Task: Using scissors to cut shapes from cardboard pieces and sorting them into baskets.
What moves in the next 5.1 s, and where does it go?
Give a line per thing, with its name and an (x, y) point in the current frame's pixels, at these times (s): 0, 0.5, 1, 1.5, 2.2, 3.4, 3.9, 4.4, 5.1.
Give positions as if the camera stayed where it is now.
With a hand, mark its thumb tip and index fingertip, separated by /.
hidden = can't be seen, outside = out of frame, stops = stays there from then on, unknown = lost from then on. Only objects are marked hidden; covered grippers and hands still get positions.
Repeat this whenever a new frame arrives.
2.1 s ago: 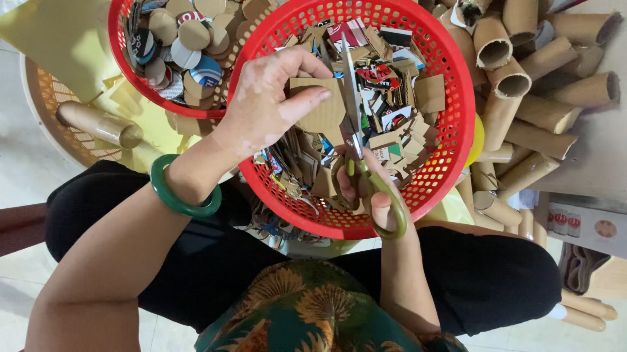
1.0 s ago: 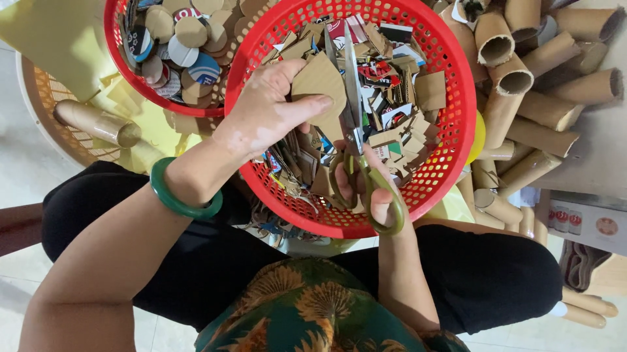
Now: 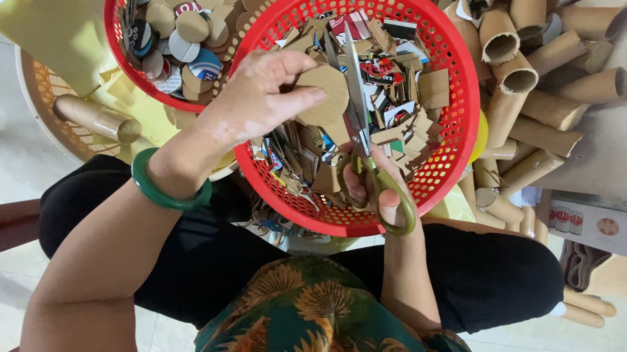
olive-handled scissors: (364, 154) (363, 152) (363, 150) (368, 142) (391, 125) (359, 148) (363, 148) stops
brown cardboard piece: (321, 95) (321, 95) (320, 99) (325, 94) (178, 72) stops
left hand: (321, 95)/(329, 81) (322, 91)/(322, 79) (322, 95)/(312, 74) (324, 84)/(321, 75) (310, 124)/(311, 97) (332, 96)/(331, 71) (334, 105)/(333, 87) (329, 98)/(332, 77) (331, 95)/(316, 61)
right hand: (398, 201)/(343, 147) (399, 201)/(342, 147) (405, 198)/(342, 146) (404, 180)/(349, 139) (420, 150)/(373, 121) (381, 192)/(344, 131) (400, 195)/(345, 137) (396, 194)/(342, 135) (403, 194)/(342, 141)

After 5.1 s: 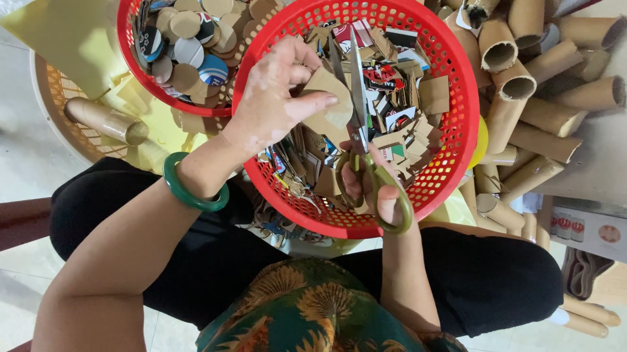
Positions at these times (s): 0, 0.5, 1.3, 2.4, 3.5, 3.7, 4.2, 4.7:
taped brown cardboard piece: (326, 102) (317, 107) (325, 101) (327, 106) (330, 107) (329, 106) (326, 109) (307, 89)
left hand: (331, 101)/(317, 68) (327, 98)/(318, 65) (334, 110)/(336, 92) (331, 108)/(332, 87) (329, 107)/(327, 100) (328, 103)/(327, 94) (324, 103)/(320, 89) (296, 74)/(296, 67)
right hand: (401, 196)/(342, 145) (397, 199)/(336, 140) (394, 199)/(339, 138) (393, 184)/(336, 143) (403, 199)/(341, 136) (406, 195)/(342, 146) (402, 193)/(340, 142) (398, 182)/(345, 147)

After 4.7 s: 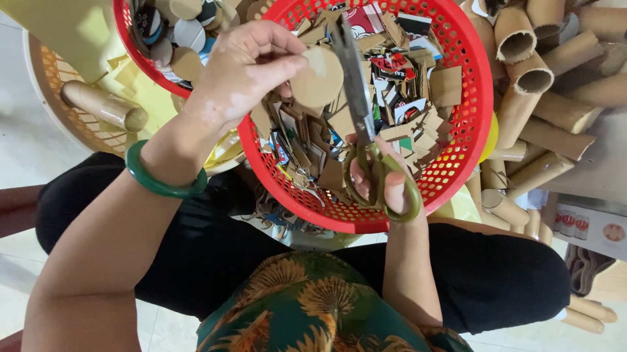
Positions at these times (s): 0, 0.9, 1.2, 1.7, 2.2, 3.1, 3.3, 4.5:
olive-handled scissors: (366, 143) (385, 133) (384, 135) (372, 139) (364, 143) stops
taped brown cardboard piece: (316, 77) (168, 5) stops
white printed cardboard piece: hidden hidden hidden (328, 73) (334, 89) (322, 97) (320, 97) (326, 86)
left hand: (302, 62)/(302, 55) (317, 129)/(325, 89) (327, 110)/(322, 80) (332, 77)/(338, 63) (343, 94)/(345, 85) (326, 106)/(332, 90) (325, 107)/(329, 94) (326, 86)/(334, 61)
right hand: (405, 177)/(350, 140) (409, 154)/(369, 125) (403, 159)/(368, 129) (399, 173)/(355, 121) (388, 184)/(346, 128) (383, 193)/(349, 129) (383, 197)/(346, 130) (387, 187)/(345, 126)

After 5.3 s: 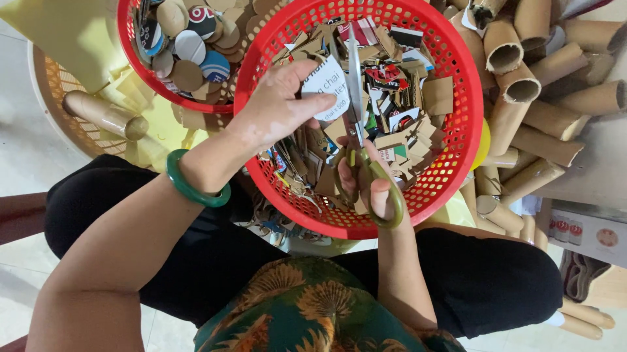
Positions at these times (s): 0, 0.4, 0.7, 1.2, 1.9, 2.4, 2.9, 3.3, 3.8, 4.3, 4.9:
olive-handled scissors: (359, 149) (355, 148) (358, 149) (360, 148) (356, 149) (358, 150) (363, 147) (376, 126) (375, 129) (368, 131) (356, 138)
white printed cardboard piece: (326, 91) (328, 101) (321, 95) (321, 98) (323, 106) (318, 102) (320, 93) (224, 26) stops
brown cardboard piece: hidden hidden hidden hidden hidden hidden hidden hidden hidden (312, 67) (328, 82)
left hand: (333, 100)/(337, 88) (332, 105)/(330, 83) (323, 97)/(322, 75) (321, 97)/(315, 77) (327, 102)/(325, 89) (319, 88)/(309, 76) (317, 89)/(309, 70) (257, 48)/(223, 47) (273, 136)/(272, 127) (318, 79)/(315, 45) (332, 84)/(332, 68)
right hand: (389, 186)/(340, 140) (391, 189)/(337, 135) (388, 186)/(340, 143) (395, 184)/(340, 147) (397, 189)/(335, 139) (397, 190)/(339, 142) (390, 166)/(345, 146) (405, 143)/(359, 124) (396, 149)/(360, 125) (401, 151)/(349, 125) (367, 179)/(346, 122)

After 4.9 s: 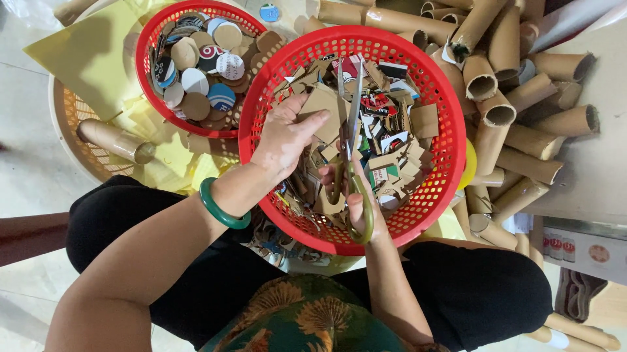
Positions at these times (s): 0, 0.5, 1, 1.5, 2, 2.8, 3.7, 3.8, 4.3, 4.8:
brown cardboard piece: (322, 112) (320, 112) (322, 110) (325, 117) (329, 122) (318, 121) (317, 109) (316, 111) (321, 116) (318, 132)
left hand: (325, 115)/(326, 100) (324, 114)/(326, 98) (325, 113)/(321, 89) (325, 118)/(330, 97) (325, 117)/(316, 99) (323, 115)/(322, 102) (323, 118)/(320, 106) (321, 125)/(323, 111) (324, 128)/(327, 110) (321, 143)/(320, 118)
right hand: (359, 200)/(340, 148) (369, 199)/(339, 153) (374, 196)/(341, 156) (381, 202)/(341, 152) (380, 204)/(340, 147) (379, 206)/(337, 151) (366, 195)/(329, 162) (369, 202)/(330, 157) (382, 204)/(335, 161) (385, 209)/(333, 161)

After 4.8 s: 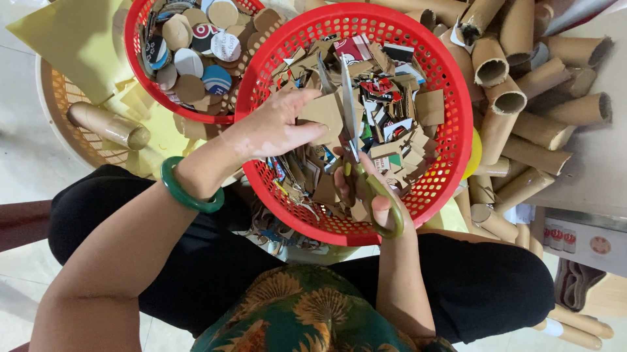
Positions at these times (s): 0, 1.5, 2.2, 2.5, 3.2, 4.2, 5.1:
olive-handled scissors: (356, 161) (364, 160) (414, 138) (423, 135) (407, 153) (396, 162) (388, 166)
brown cardboard piece: (320, 118) (339, 114) (288, 51) (287, 31) stops
creased brown cardboard square: hidden hidden hidden hidden (348, 91) (354, 112) (351, 110)
left hand: (324, 130)/(323, 104) (318, 103)/(315, 87) (264, 61)/(252, 45) (330, 127)/(324, 102) (351, 101)/(343, 64) (352, 112)/(358, 89) (350, 108)/(350, 82)
right hand: (389, 201)/(336, 149) (399, 195)/(344, 152) (438, 155)/(397, 129) (443, 150)/(406, 128) (423, 167)/(388, 144) (436, 214)/(372, 145) (424, 210)/(362, 156)

